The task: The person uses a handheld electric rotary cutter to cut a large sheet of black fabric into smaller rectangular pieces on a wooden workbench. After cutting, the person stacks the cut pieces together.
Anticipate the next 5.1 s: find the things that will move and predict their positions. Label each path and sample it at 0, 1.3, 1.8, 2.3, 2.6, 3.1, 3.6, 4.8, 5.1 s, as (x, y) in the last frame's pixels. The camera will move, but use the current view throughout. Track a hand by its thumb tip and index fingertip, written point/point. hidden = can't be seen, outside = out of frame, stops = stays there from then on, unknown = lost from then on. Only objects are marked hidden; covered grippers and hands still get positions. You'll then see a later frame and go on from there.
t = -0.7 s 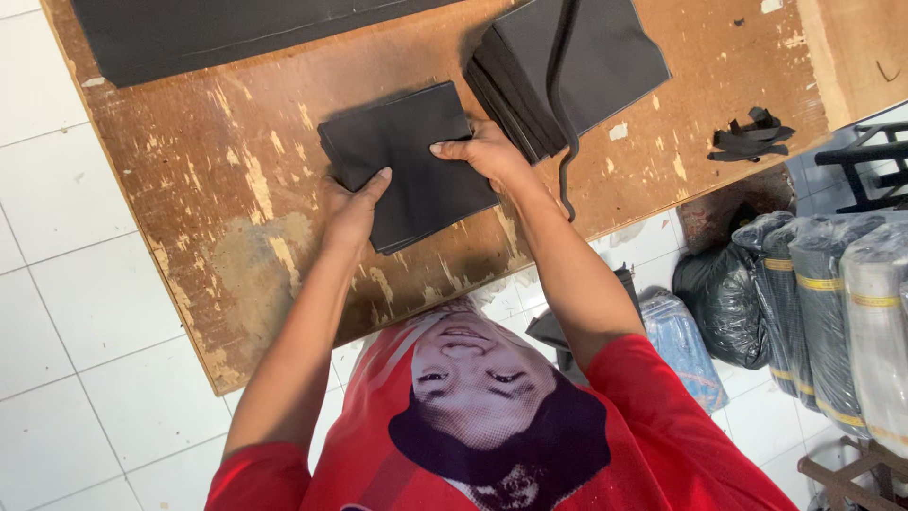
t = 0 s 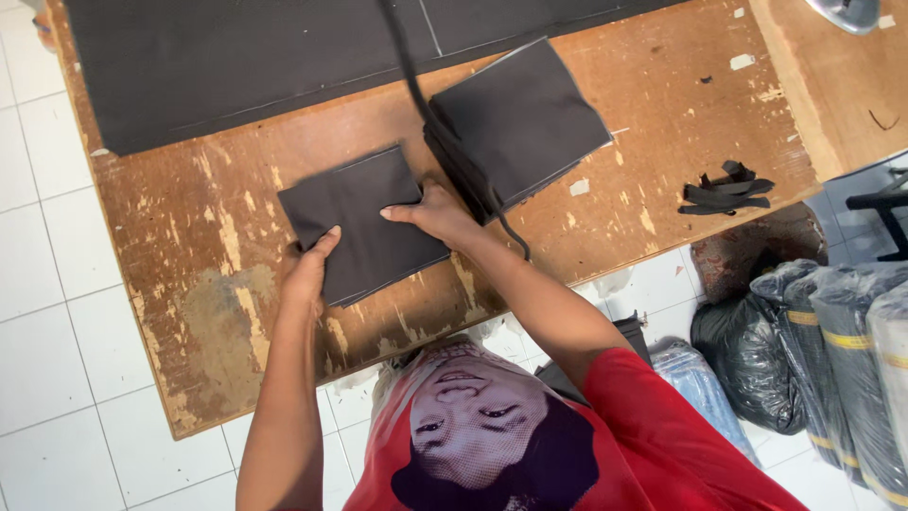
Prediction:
stack of black fabric squares: (363, 224) (441, 463) (525, 155) (452, 58) (441, 65) (423, 118) (417, 145) (504, 256) (508, 266)
left hand: (338, 228)/(323, 229) (392, 437)/(351, 381) (429, 142)/(374, 96) (378, 90)/(344, 92) (378, 117)/(340, 117) (331, 179)/(357, 190) (352, 187)/(383, 183) (410, 284)/(407, 273) (423, 317)/(421, 301)
right hand: (385, 212)/(407, 192) (473, 410)/(475, 300) (573, 107)/(565, 27) (455, 65)/(448, 51) (458, 57)/(464, 46) (475, 73)/(459, 100) (465, 114)/(448, 134) (562, 204)/(527, 224) (813, 253)/(788, 178)

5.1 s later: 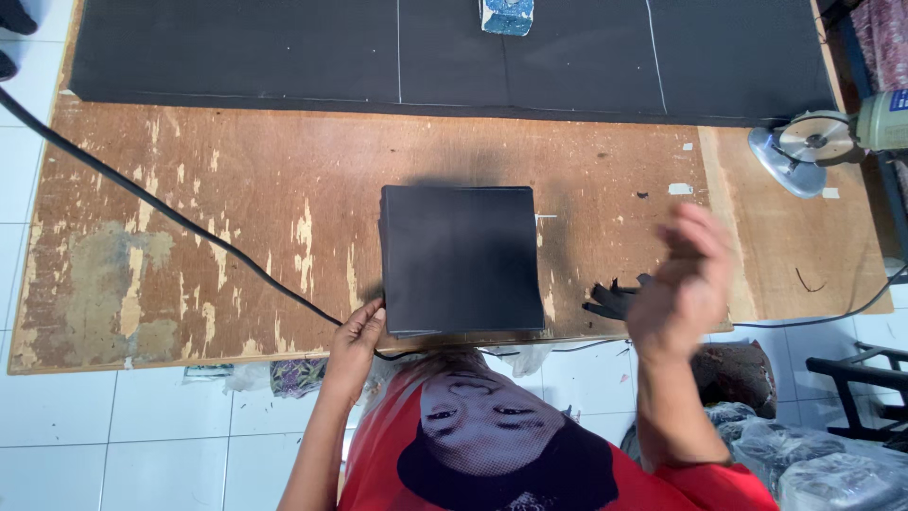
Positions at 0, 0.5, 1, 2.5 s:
stack of black fabric squares: (461, 258) (460, 313) stops
left hand: (380, 314)/(382, 302) (312, 352)/(314, 340) (261, 365)/(234, 337) (245, 371)/(221, 341)
right hand: (695, 286)/(686, 228) outside outside (542, 439)/(553, 432)

